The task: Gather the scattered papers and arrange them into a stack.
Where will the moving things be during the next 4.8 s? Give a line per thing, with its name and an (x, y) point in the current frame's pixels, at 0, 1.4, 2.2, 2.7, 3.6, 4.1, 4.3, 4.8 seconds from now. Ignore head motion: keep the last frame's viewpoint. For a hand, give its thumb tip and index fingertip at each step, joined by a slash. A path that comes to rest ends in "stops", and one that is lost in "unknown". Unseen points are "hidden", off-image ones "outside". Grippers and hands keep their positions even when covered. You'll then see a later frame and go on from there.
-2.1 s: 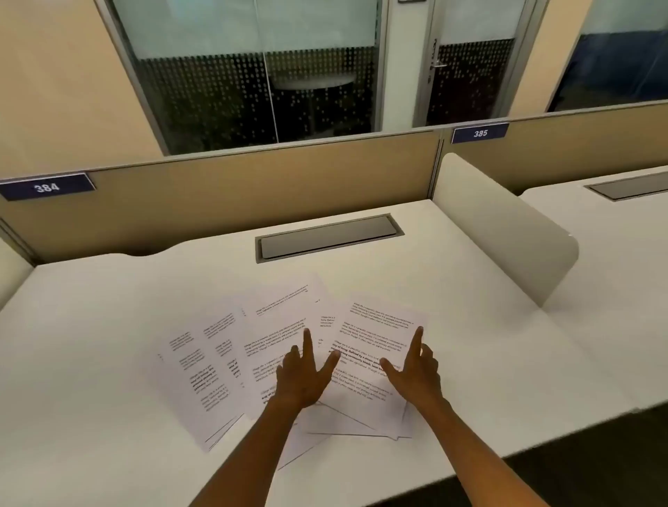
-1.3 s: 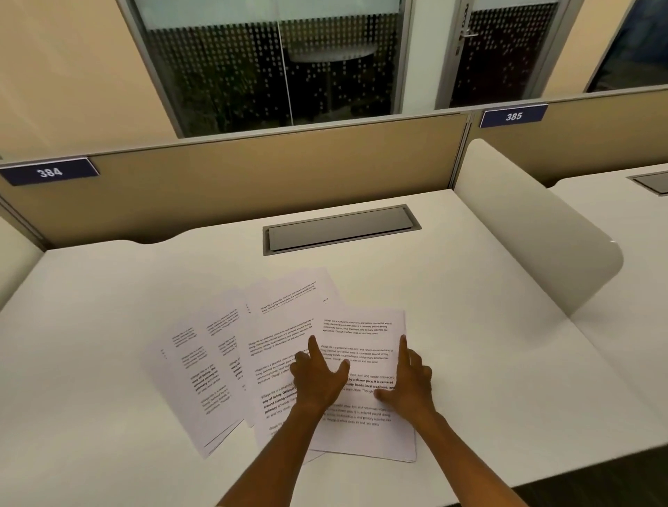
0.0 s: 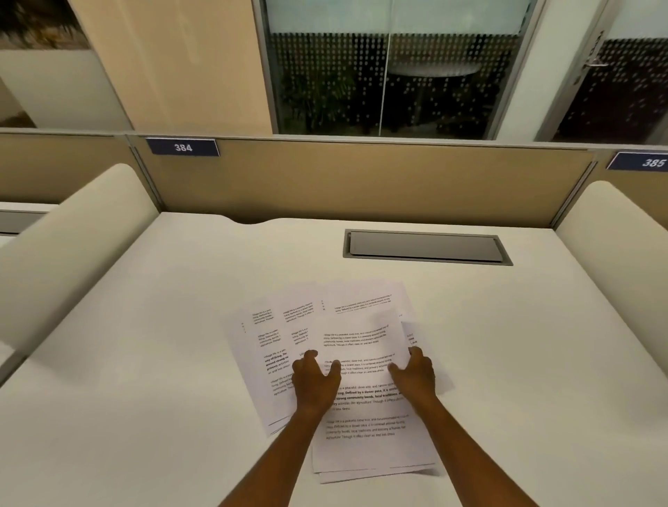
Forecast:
stack of printed white papers: (350, 378) (347, 379) (365, 356) (359, 359) (345, 359) (319, 365) (307, 370) (295, 373)
left hand: (339, 361)/(318, 353) (320, 361)/(323, 358) (345, 336)/(335, 328) (344, 322)/(322, 319) (319, 321)/(294, 324) (289, 336)/(261, 332) (272, 347)/(242, 343) (257, 349)/(230, 349)
right hand: (389, 365)/(406, 353) (386, 366)/(389, 360) (415, 330)/(427, 325) (397, 322)/(406, 319) (362, 323)/(376, 321) (329, 327)/(344, 321) (316, 330)/(334, 321) (307, 339)/(328, 325)

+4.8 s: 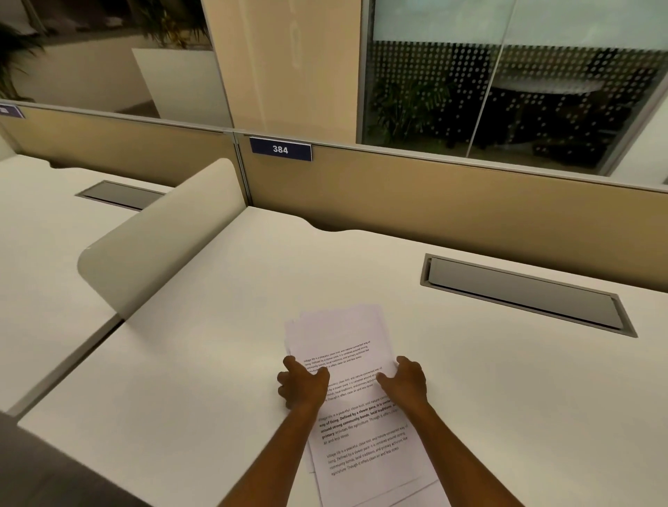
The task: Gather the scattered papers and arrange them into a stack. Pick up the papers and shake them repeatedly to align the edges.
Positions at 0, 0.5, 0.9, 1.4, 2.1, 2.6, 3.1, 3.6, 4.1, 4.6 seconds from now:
stack of printed white papers: (357, 406) (355, 407) (348, 408) (340, 407) (364, 407) (429, 320) (453, 297) (444, 332) stops
left hand: (324, 370)/(296, 362) (319, 370)/(294, 365) (322, 378)/(306, 369) (318, 376)/(298, 364) (328, 366)/(323, 346) (391, 289)/(385, 281) (407, 275)/(400, 271) (414, 283)/(404, 279) (405, 263)/(409, 289) (407, 260)/(407, 280)
right hand: (375, 372)/(398, 360) (372, 382)/(400, 374) (374, 391)/(397, 383) (353, 372)/(379, 380) (392, 385)/(397, 379) (473, 314)/(482, 307) (494, 307)/(507, 293) (489, 316)/(507, 309) (531, 292)/(499, 316) (523, 295)/(507, 307)

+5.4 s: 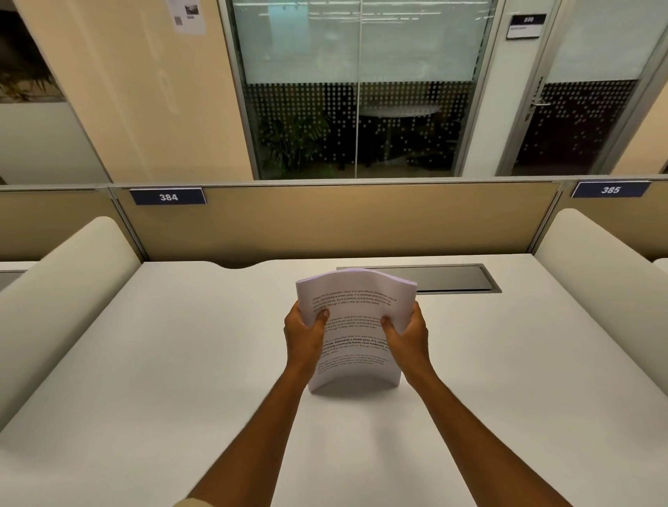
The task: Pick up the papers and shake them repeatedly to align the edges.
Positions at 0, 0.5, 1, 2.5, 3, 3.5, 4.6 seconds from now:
stack of printed white papers: (356, 328) (352, 315) (352, 328) (352, 298) (367, 315) (354, 329) (351, 347)
left hand: (327, 309)/(319, 298) (320, 296)/(306, 286) (317, 322)/(313, 308) (341, 271)/(344, 272) (308, 297)/(292, 289) (295, 319)/(297, 313) (300, 351)/(292, 335)
right hand: (381, 316)/(395, 300) (379, 303)/(393, 286) (378, 326)/(389, 310) (396, 285)/(397, 280) (418, 302)/(418, 294) (404, 322)/(406, 313) (397, 351)/(403, 336)

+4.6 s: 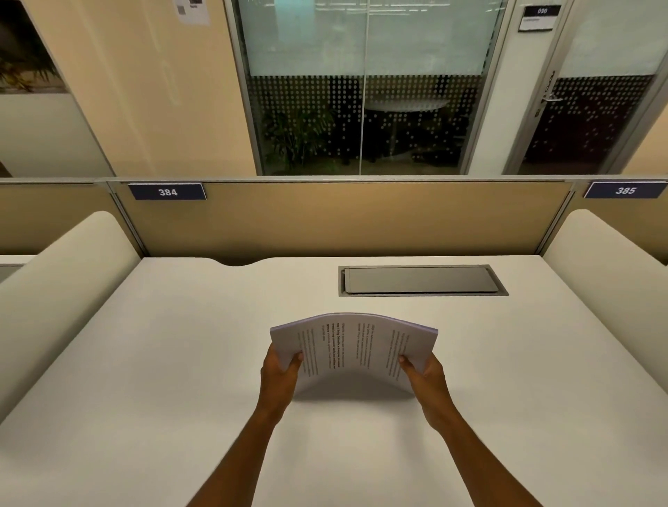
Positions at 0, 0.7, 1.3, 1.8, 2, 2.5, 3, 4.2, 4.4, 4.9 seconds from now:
stack of printed white papers: (352, 351) (343, 295) (358, 299) (371, 301) (365, 310) (359, 327) (360, 328) (361, 312) (366, 313) (375, 323)
left hand: (299, 354)/(291, 338) (301, 265)/(300, 258) (348, 247)/(350, 240) (321, 283)/(310, 282) (331, 303)/(332, 293) (322, 318)/(321, 308) (322, 328)/(321, 318) (356, 274)/(355, 275) (363, 279)/(355, 279) (312, 298)/(303, 298)
right hand: (400, 357)/(406, 340) (414, 318)/(422, 312) (385, 278)/(387, 274) (403, 290)/(401, 282) (396, 302)/(398, 292) (391, 322)/(394, 310) (391, 332)/(395, 318) (415, 300)/(416, 288) (418, 291)/(416, 288) (427, 305)/(425, 299)

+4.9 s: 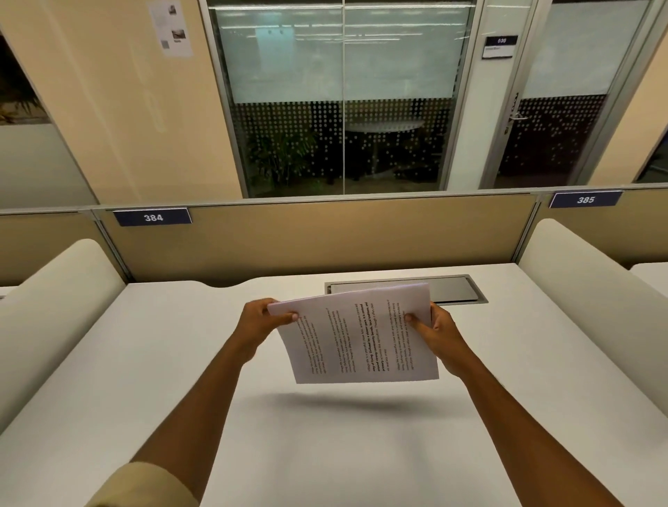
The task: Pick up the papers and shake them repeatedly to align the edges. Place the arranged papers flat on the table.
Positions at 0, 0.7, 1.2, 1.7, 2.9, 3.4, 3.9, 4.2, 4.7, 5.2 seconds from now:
stack of printed white papers: (359, 336) (345, 335) (345, 355) (345, 358) (353, 341) (363, 323) (356, 331) (354, 336) (318, 346) (229, 337)
left hand: (297, 315)/(289, 315) (286, 332)/(287, 326) (286, 361)/(288, 353) (285, 363)/(288, 355) (322, 286)/(320, 285) (322, 338)/(327, 338) (319, 364)/(322, 358) (317, 368)/(322, 361) (280, 377)/(284, 370) (187, 365)/(193, 361)
right hand: (407, 316)/(405, 309) (394, 326)/(394, 322) (394, 352)/(396, 342) (395, 354)/(396, 343) (397, 351)/(393, 342) (402, 345)/(397, 336) (393, 353)/(388, 346) (395, 358)/(388, 353) (364, 365)/(357, 360) (267, 361)/(266, 355)

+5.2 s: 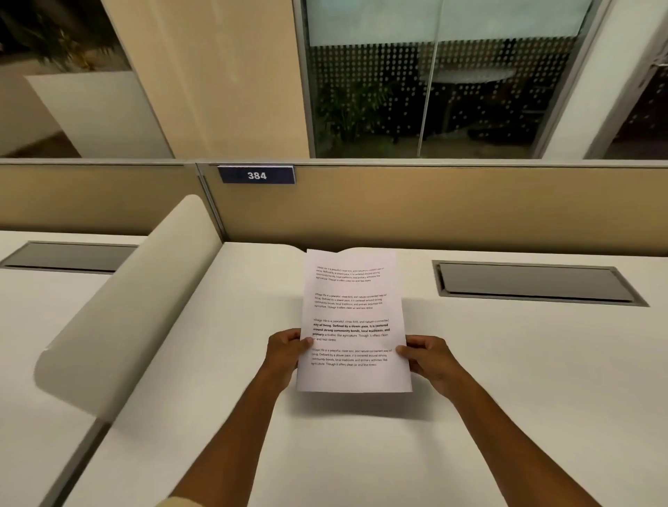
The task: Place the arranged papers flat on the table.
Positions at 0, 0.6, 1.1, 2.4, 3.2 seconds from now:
stack of printed white papers: (353, 318) (263, 299) (242, 287) (237, 277) (231, 276)
left hand: (312, 343)/(316, 338) (225, 317)/(229, 314) (208, 301)/(210, 298) (196, 288)/(201, 287) (213, 308)/(195, 286)
right hand: (398, 351)/(393, 342) (298, 326)/(298, 319) (271, 310)/(273, 305) (256, 292)/(266, 286) (235, 316)/(266, 282)

